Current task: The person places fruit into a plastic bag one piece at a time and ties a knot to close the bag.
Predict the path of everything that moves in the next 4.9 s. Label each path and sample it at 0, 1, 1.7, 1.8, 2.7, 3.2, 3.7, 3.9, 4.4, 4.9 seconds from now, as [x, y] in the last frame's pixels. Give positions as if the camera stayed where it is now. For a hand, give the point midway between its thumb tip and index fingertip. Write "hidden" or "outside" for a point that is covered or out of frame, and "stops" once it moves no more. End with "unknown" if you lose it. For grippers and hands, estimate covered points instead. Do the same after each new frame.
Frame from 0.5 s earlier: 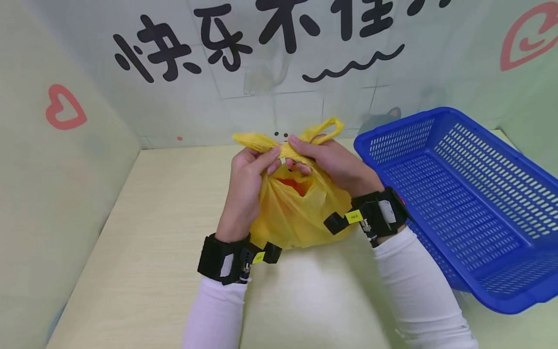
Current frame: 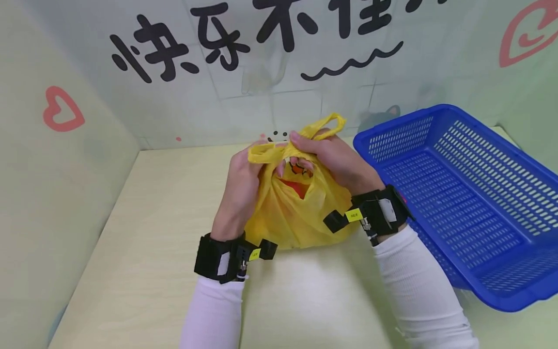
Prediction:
left hand: [272, 148] [286, 164] [283, 167] [282, 167] [263, 149] [270, 151] [267, 148] [267, 144] [274, 145] [262, 143]
right hand: [284, 146] [288, 163] [287, 172] [286, 173] [282, 158] [272, 152] [268, 162] [272, 165] [284, 149] [307, 153]

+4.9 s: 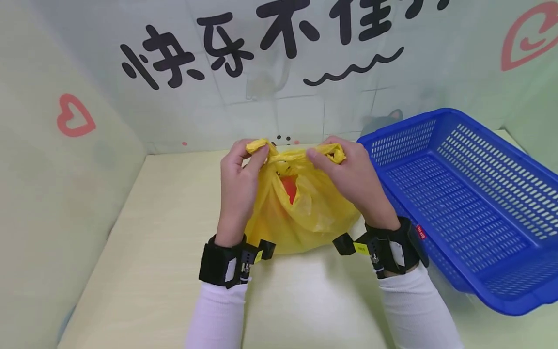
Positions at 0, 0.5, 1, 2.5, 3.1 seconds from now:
left hand: [264, 146] [242, 150] [231, 154] [232, 157] [224, 168]
right hand: [309, 156] [333, 162] [348, 174] [343, 141] [345, 152]

